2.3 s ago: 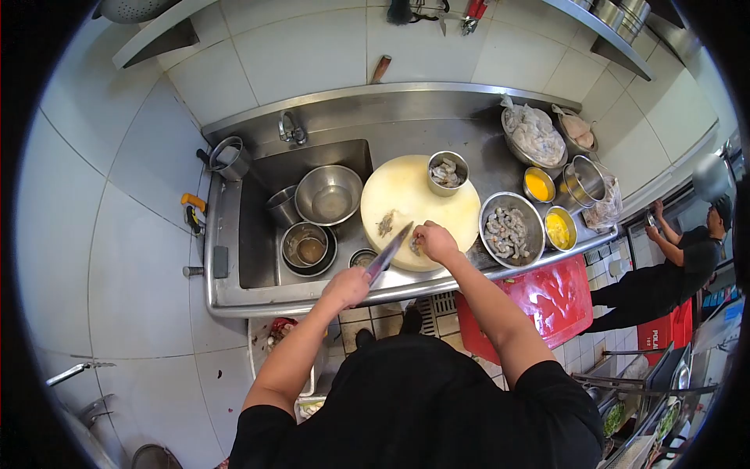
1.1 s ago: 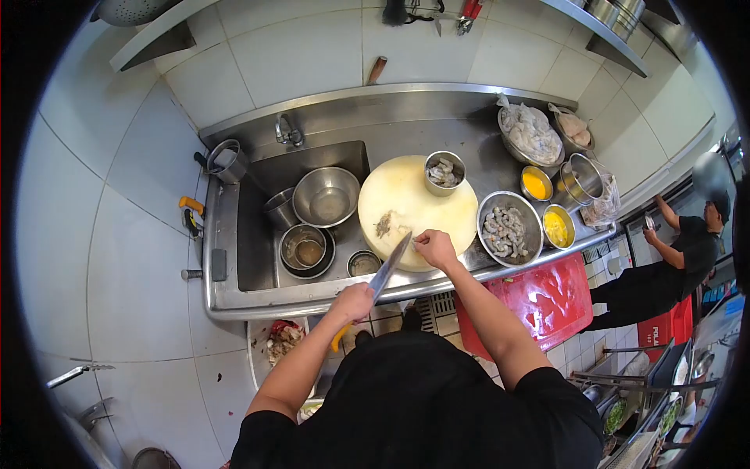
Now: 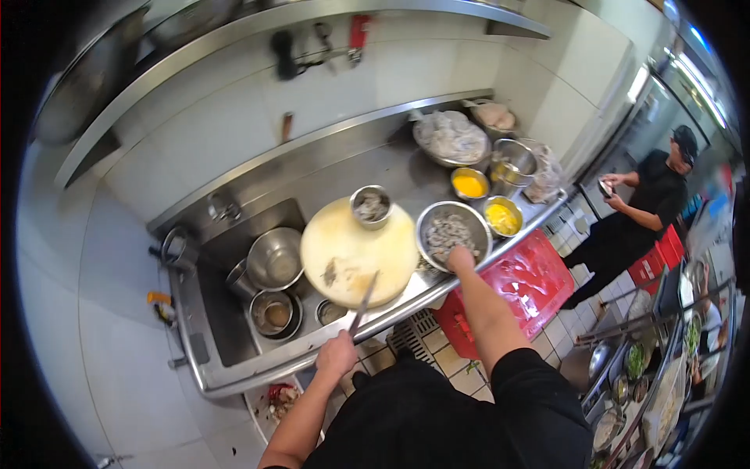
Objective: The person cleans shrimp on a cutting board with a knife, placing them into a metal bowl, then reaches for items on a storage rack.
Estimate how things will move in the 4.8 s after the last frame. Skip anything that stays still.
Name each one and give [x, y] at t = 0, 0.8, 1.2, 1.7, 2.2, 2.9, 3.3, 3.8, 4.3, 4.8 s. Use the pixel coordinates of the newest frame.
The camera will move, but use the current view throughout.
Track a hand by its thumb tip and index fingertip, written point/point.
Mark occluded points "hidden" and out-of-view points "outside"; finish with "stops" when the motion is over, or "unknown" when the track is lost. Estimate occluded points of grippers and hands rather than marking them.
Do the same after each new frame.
chef's knife with orange handle: [359, 314] [343, 302] [346, 317] [351, 309] [347, 342] [342, 323] [340, 322] [333, 313] [324, 312] [363, 304]
raw peeled shrimp: hidden [373, 271] [373, 280] [377, 279] [374, 281] [378, 284] [387, 284] [378, 273] hidden hidden
left hand: [351, 340]/[345, 341] [340, 315]/[337, 321] [343, 326]/[346, 334] [347, 313]/[350, 321] [338, 352]/[341, 359] [339, 330]/[341, 339] [332, 335]/[327, 338] [327, 329]/[324, 333] [317, 330]/[313, 333] [355, 320]/[349, 322]
right hand: [451, 260]/[454, 257] [373, 282]/[375, 265] [377, 284]/[374, 280] [379, 282]/[375, 277] [377, 278]/[379, 276] [380, 286]/[373, 280] [387, 287]/[389, 282] [381, 279]/[379, 265] [413, 210]/[417, 197] [446, 253]/[448, 251]

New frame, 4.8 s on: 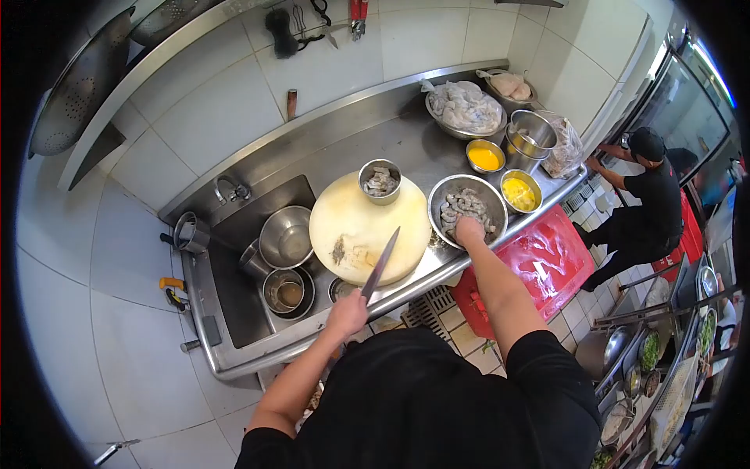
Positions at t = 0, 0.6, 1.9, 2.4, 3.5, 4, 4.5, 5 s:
chef's knife with orange handle: [371, 283] [353, 275] [354, 292] [363, 290] [342, 300] [341, 293] [343, 299] [344, 299]
left hand: [363, 299]/[358, 301] [345, 292]/[340, 296] [351, 302]/[355, 310] [362, 295]/[365, 303] [340, 307]/[341, 316] [338, 303]/[339, 312] [339, 310]/[344, 319] [337, 315]/[336, 319]
right hand: [461, 229]/[462, 227] [463, 236]/[466, 231] [384, 266]/[384, 258] [384, 261]/[381, 257] [388, 264]/[380, 256] [390, 267]/[389, 258] [375, 261]/[379, 255] [374, 262]/[380, 261]

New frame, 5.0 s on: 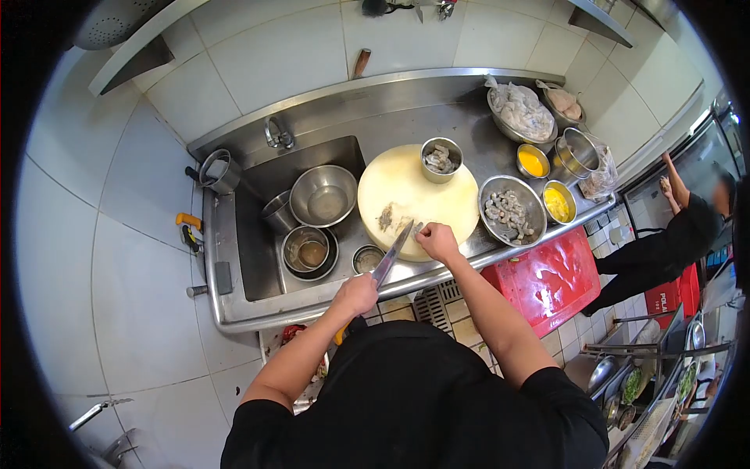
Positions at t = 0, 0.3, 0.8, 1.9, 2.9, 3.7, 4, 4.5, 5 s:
chef's knife with orange handle: [384, 267] [387, 260] [380, 249] [403, 255] [404, 251] [399, 235] [400, 232] [400, 230] [404, 237]
raw peeled shrimp: [417, 230] [419, 229] [431, 212] hidden hidden hidden hidden hidden hidden
left hand: [375, 282]/[370, 287] [374, 281]/[371, 278] [366, 279]/[359, 278] [393, 276]/[383, 276] [394, 266]/[390, 266] [387, 259]/[383, 251] [385, 255]/[378, 250] [385, 252]/[380, 247] [389, 260]/[387, 253]
right hand: [420, 236]/[425, 236] [418, 238]/[425, 237] [424, 216]/[430, 222] [505, 220]/[503, 222] [437, 246]/[447, 226] [441, 256]/[456, 223] [437, 259]/[451, 226] stops

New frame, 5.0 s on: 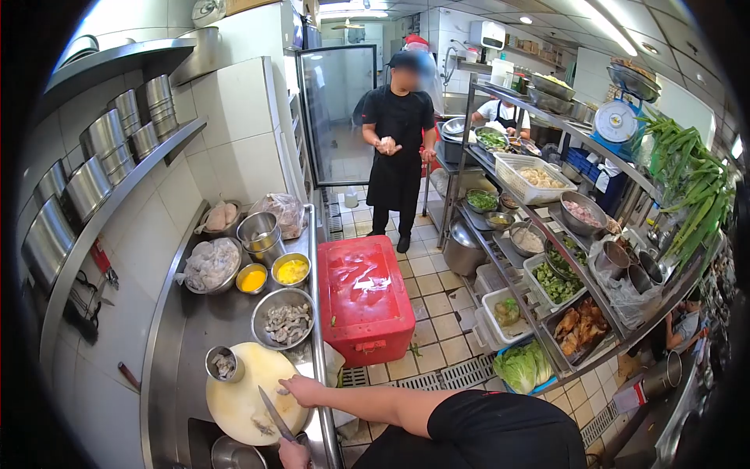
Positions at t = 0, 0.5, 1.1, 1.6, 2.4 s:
right hand: [303, 397]/[283, 381] [297, 395]/[279, 379] [292, 395]/[278, 381] [284, 395]/[280, 386] [284, 395]/[281, 386]

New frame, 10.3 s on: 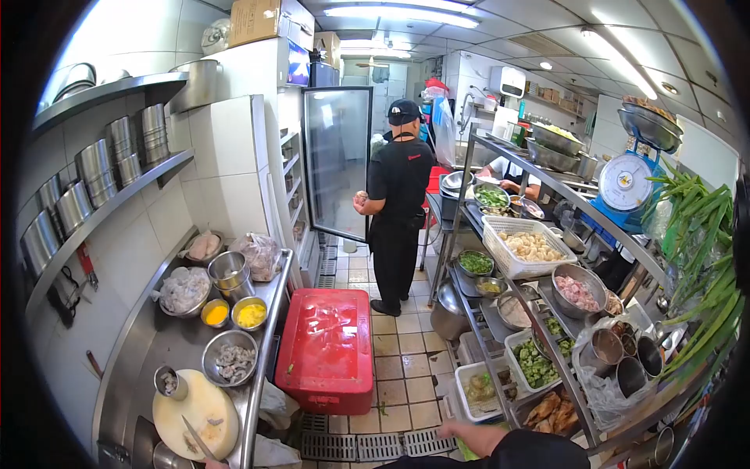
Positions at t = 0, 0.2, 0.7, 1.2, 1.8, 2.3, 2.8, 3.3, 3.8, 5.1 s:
chef's knife with orange handle: [203, 447] [202, 446] [202, 446] [203, 446] [202, 446] [202, 445] [202, 445] [203, 444] [211, 446] [226, 450]
left hand: [218, 461]/[218, 458] [221, 462]/[219, 461] [219, 460]/[219, 459] [218, 463]/[219, 465] [221, 464]/[219, 464] [221, 462]/[218, 462] [222, 462]/[219, 460] [222, 466]/[222, 466] [221, 460]/[219, 458] [229, 456]/[236, 458]
right hand: [448, 434]/[440, 435] [457, 461]/[450, 460] [425, 429]/[438, 428] [441, 455]/[445, 450] [430, 449]/[441, 448] [434, 453]/[441, 450] [438, 449]/[443, 446] [415, 457]/[424, 454] [377, 441]/[388, 437] [224, 424]/[218, 421]

